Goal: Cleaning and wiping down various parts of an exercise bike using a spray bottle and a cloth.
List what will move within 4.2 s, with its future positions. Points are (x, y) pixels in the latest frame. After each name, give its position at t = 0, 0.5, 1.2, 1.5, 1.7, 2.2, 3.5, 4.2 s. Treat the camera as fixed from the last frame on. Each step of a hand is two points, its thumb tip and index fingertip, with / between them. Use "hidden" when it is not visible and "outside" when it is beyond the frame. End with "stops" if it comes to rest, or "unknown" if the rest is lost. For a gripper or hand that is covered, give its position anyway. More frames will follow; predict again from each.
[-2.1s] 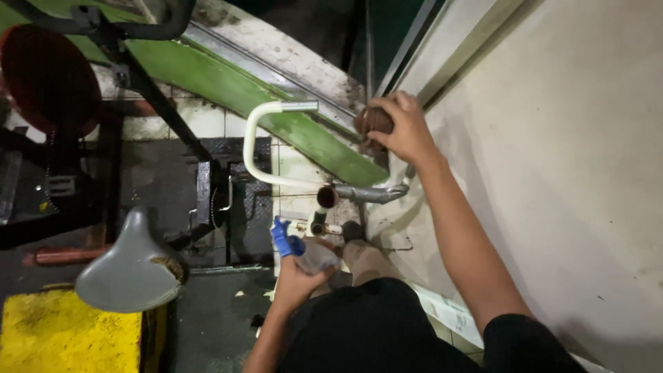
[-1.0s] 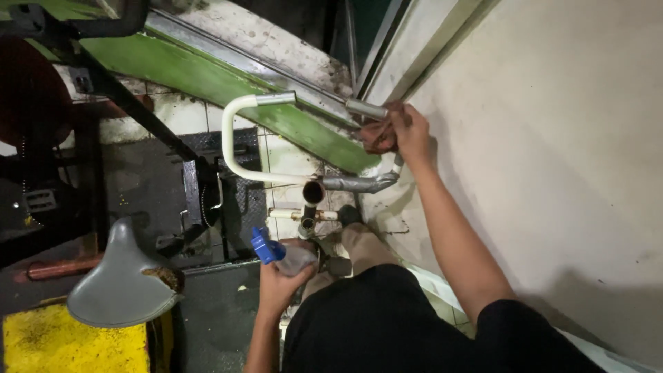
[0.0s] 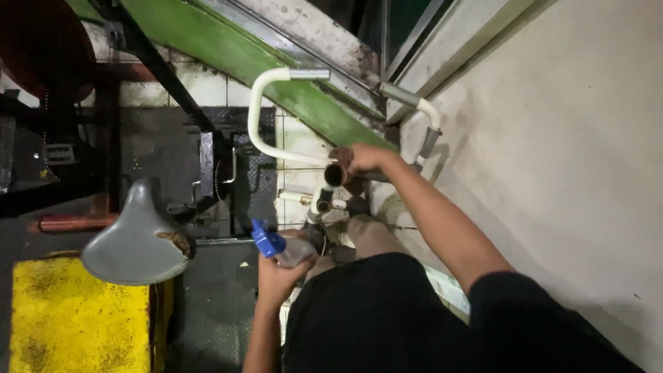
clear spray bottle with blue nozzle: (284, 248) (305, 224) (306, 302) (337, 340) (361, 343) outside outside outside
brown cloth: (348, 168) (370, 208) (360, 184) (376, 183) (397, 234) (419, 304) (433, 302) (556, 371)
left hand: (313, 259)/(298, 237) (332, 240)/(321, 219) (342, 306)/(324, 290) (370, 342)/(344, 319) (376, 348)/(355, 332) outside/(351, 344) outside outside
right hand: (349, 182)/(344, 172) (374, 210)/(375, 209) (361, 198)/(351, 174) (383, 184)/(381, 179) (430, 209)/(392, 206) (441, 260)/(408, 276) (506, 357)/(471, 333) (601, 335)/(529, 347)

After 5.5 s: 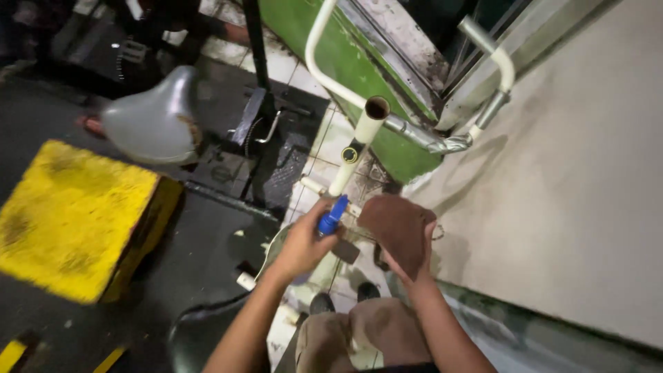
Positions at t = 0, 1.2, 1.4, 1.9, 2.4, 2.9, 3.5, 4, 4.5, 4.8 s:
clear spray bottle with blue nozzle: (325, 230) (331, 180) (328, 173) (341, 166) (349, 155) (343, 153) (354, 144) (288, 162) (298, 152) (298, 148)
brown cloth: (397, 228) (358, 160) (347, 183) (355, 174) (370, 143) (339, 185) (344, 177) (356, 155) (346, 193) (348, 181)
left hand: (341, 235)/(338, 205) (340, 182)/(332, 165) (342, 171)/(328, 155) (355, 170)/(343, 146) (343, 168)/(346, 153) (344, 166)/(340, 154) (349, 158)/(346, 147) (319, 152)/(322, 125) (317, 145)/(310, 143) (315, 144)/(307, 141)
right hand: (435, 221)/(396, 201) (342, 166)/(359, 145) (335, 178)/(351, 162) (335, 166)/(346, 157) (384, 140)/(367, 118) (333, 178)/(343, 165) (336, 175)/(346, 165) (344, 157)/(352, 149) (340, 195)/(342, 190) (344, 179)/(348, 174)

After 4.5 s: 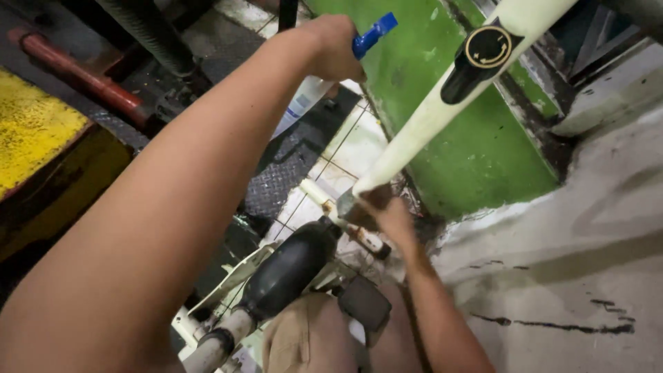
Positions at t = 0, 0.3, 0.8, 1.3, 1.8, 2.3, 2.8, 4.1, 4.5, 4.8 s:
clear spray bottle with blue nozzle: (314, 88) (315, 81) (319, 99) (330, 108) (318, 123) (315, 136) (302, 136) (296, 136) (291, 138) (295, 143)
brown cloth: (371, 204) (379, 184) (428, 131) (459, 126) (346, 218) (444, 77) (390, 191) (353, 170) (384, 190) (438, 35)
left hand: (358, 81)/(343, 75) (352, 81)/(336, 73) (360, 103)/(343, 96) (378, 110)/(364, 102) (364, 116)/(350, 117) (355, 136)/(356, 126) (342, 133)/(342, 126) (331, 139)/(330, 137) (329, 141)/(332, 136) (329, 145)/(335, 139)
right hand: (362, 204)/(364, 198) (373, 180)/(381, 173) (401, 128)/(430, 111) (442, 127)/(453, 113) (334, 213)/(339, 192) (482, 70)/(446, 47) (408, 186)/(391, 182) (354, 160)/(362, 142) (389, 174)/(391, 176) (388, 57)/(435, 8)

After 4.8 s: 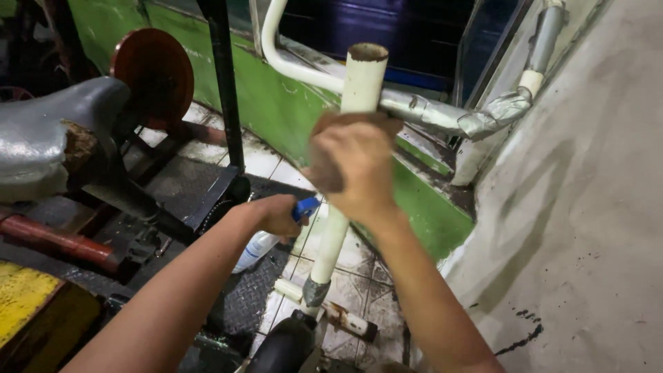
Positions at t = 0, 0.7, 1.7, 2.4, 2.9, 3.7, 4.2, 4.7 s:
clear spray bottle with blue nozzle: (267, 238) (266, 241) (267, 239) (273, 243) (266, 218) (257, 230) (267, 240) (261, 226)
brown cloth: (337, 150) (489, 140) (373, 162) (331, 264) (363, 193) (329, 243) (329, 242) (372, 200)
left hand: (295, 232)/(300, 227) (297, 233)/(303, 227) (296, 232)/(304, 227) (306, 234)/(308, 231) (307, 203)/(301, 205) (291, 217)/(290, 216) (300, 227)/(309, 223) (294, 214)/(300, 209)
right hand: (309, 169)/(330, 136) (491, 149)/(509, 117) (366, 179)/(365, 144) (348, 236)/(320, 237) (390, 168)/(400, 138) (319, 230)/(354, 208) (317, 220)/(338, 204) (392, 204)/(396, 185)

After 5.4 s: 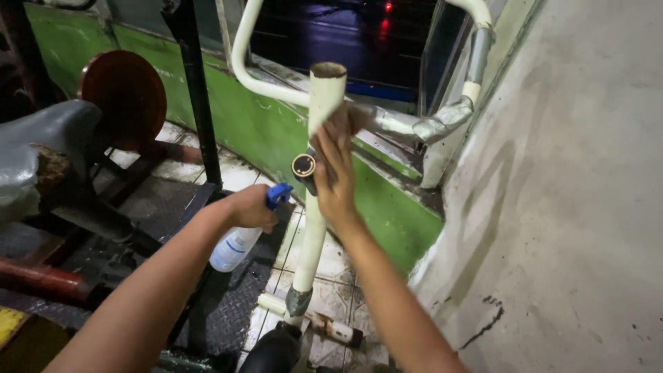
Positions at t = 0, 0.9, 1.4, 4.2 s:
brown cloth: (338, 135) (284, 124) (320, 171) (338, 312)
left hand: (278, 218)/(285, 214) (268, 217)/(276, 208) (267, 216)/(270, 208) (193, 200)/(195, 214)
right hand: (318, 164)/(321, 132) (291, 87)/(284, 48) (321, 166)/(321, 152) (342, 303)/(335, 306)

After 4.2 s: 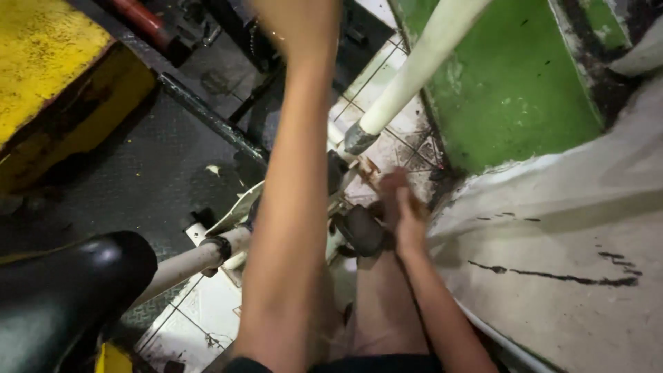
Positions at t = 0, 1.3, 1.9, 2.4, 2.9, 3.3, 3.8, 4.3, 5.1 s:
clear spray bottle with blue nozzle: hidden (298, 284) (298, 263) (295, 284) (295, 273) (299, 264) (276, 279) (253, 292) (255, 234)
brown cloth: (393, 197) (378, 208) (339, 248) (326, 246) (332, 236) (333, 261) (366, 288) (298, 161) (353, 225)
left hand: outside (349, 272)/(333, 258) (326, 247)/(316, 248) (322, 245)/(322, 247) (317, 251)/(318, 255) (323, 247)/(320, 255) (317, 255)/(311, 258) (302, 269)/(298, 261) (283, 202)/(279, 205)
right hand: (402, 191)/(391, 190) (380, 201)/(374, 197) (352, 249)/(357, 210) (333, 242)/(335, 201) (335, 239)/(340, 196) (334, 269)/(334, 227) (366, 268)/(365, 253) (301, 175)/(302, 148) (358, 203)/(352, 193)

